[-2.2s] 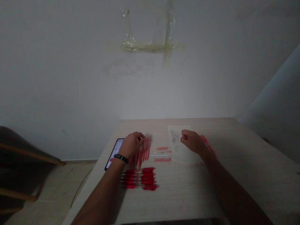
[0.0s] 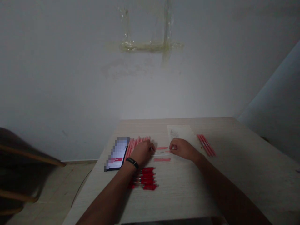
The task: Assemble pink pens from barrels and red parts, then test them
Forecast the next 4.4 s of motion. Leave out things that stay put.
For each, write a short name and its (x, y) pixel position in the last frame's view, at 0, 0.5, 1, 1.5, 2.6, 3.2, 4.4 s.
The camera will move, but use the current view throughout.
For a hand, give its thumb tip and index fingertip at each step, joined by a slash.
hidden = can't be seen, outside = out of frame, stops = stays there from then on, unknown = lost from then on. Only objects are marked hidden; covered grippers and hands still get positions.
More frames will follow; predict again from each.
long pink pen barrel: (162, 159) (162, 159) (162, 159) (162, 159) (162, 159) (162, 159) (163, 151)
left hand: (153, 151)/(155, 152) (153, 151)/(155, 152) (157, 149)/(159, 151) (157, 150)/(160, 152) (162, 152)/(163, 152) (161, 151)/(162, 153) (163, 153)/(163, 152)

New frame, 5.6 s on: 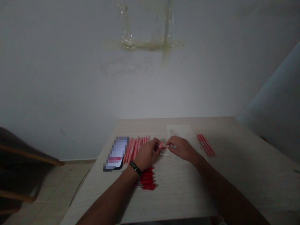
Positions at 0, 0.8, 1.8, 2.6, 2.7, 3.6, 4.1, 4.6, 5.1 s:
long pink pen barrel: (162, 147) (166, 158) (162, 158) stops
white ink refill: (164, 154) hidden (162, 150) (157, 146) (158, 146) (158, 148) (160, 148) (160, 147) (158, 144)
left hand: (161, 149)/(160, 147) (163, 158)/(165, 158) (158, 151)/(159, 152) (153, 147)/(154, 148) (153, 148)/(154, 149) (153, 149)/(156, 149) (154, 150)/(157, 150) (155, 148)/(157, 149) (155, 146)/(156, 147)
right hand: (169, 147)/(168, 147) (169, 148)/(168, 149) (167, 149)/(168, 149) (164, 152)/(165, 153) (165, 150)/(166, 151) (169, 146)/(168, 147) (167, 148)/(168, 149) (167, 146)/(166, 144) (164, 148)/(163, 148)

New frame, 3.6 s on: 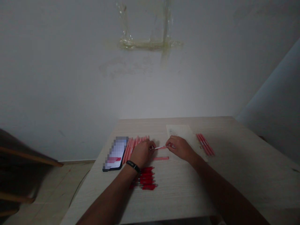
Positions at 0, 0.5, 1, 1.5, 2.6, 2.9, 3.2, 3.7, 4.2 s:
left hand: (152, 149)/(155, 149) (154, 150)/(156, 150) (155, 148)/(156, 149) (154, 146)/(155, 147) (153, 147)/(155, 149) (154, 148)/(155, 149) (155, 149)/(158, 149) (158, 147)/(161, 143) (158, 150)/(162, 147)
right hand: (168, 146)/(168, 147) (167, 148)/(167, 149) (166, 146)/(166, 144) (163, 148)/(163, 148) (171, 141)/(170, 141) (169, 144)/(168, 143) (168, 145)/(167, 144) (165, 147)/(165, 147) (162, 150)/(163, 149)

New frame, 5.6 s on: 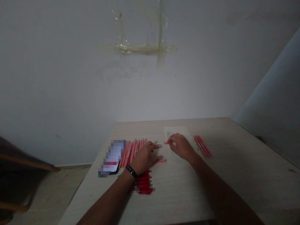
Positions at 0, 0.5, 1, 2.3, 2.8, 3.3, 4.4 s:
long pink pen barrel: (162, 161) (161, 159) (155, 150) stops
left hand: (161, 158)/(160, 149) (158, 161)/(158, 160) (155, 153)/(157, 150) (153, 153)/(157, 150) stops
right hand: (171, 144)/(169, 144) (172, 145)/(169, 144) (174, 143)/(172, 143) (169, 146)/(166, 146) (166, 147)/(163, 146) (165, 151)/(164, 146) (165, 148)/(167, 149)

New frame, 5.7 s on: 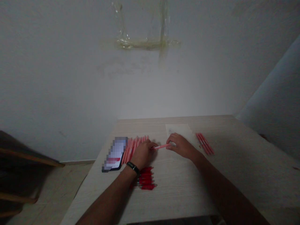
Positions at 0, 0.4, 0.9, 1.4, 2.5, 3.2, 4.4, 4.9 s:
long pink pen barrel: (158, 148) (159, 147) (159, 147) (159, 147) (151, 142) stops
short pink pen tip section: (167, 145) (168, 146) (168, 146) (167, 146) (159, 145) (162, 145) stops
left hand: (153, 150)/(158, 148) (153, 150)/(158, 148) (152, 150)/(157, 148) (153, 150)/(157, 148) (159, 144)/(156, 146) (158, 146)/(156, 146) (159, 146)/(158, 146) (161, 146)/(159, 147)

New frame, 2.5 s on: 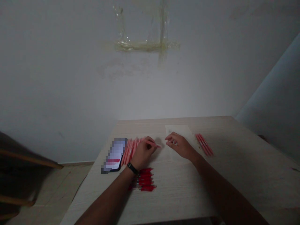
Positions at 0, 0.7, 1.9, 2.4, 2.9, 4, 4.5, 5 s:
long pink pen barrel: (151, 143) (150, 144) (150, 144) (151, 145) (152, 147) (207, 138) stops
short pink pen tip section: (159, 146) (162, 146) (162, 146) (163, 147) (162, 149) (212, 146) stops
left hand: (158, 145)/(156, 147) (158, 147)/(156, 147) (159, 147)/(157, 147) (161, 147)/(158, 148) (164, 150)/(161, 149) (159, 152)/(161, 148) stops
right hand: (167, 143)/(166, 141) (166, 147)/(167, 147) (167, 146)/(167, 147) (165, 149)/(164, 147) (163, 151)/(162, 150) (212, 143)/(212, 144) stops

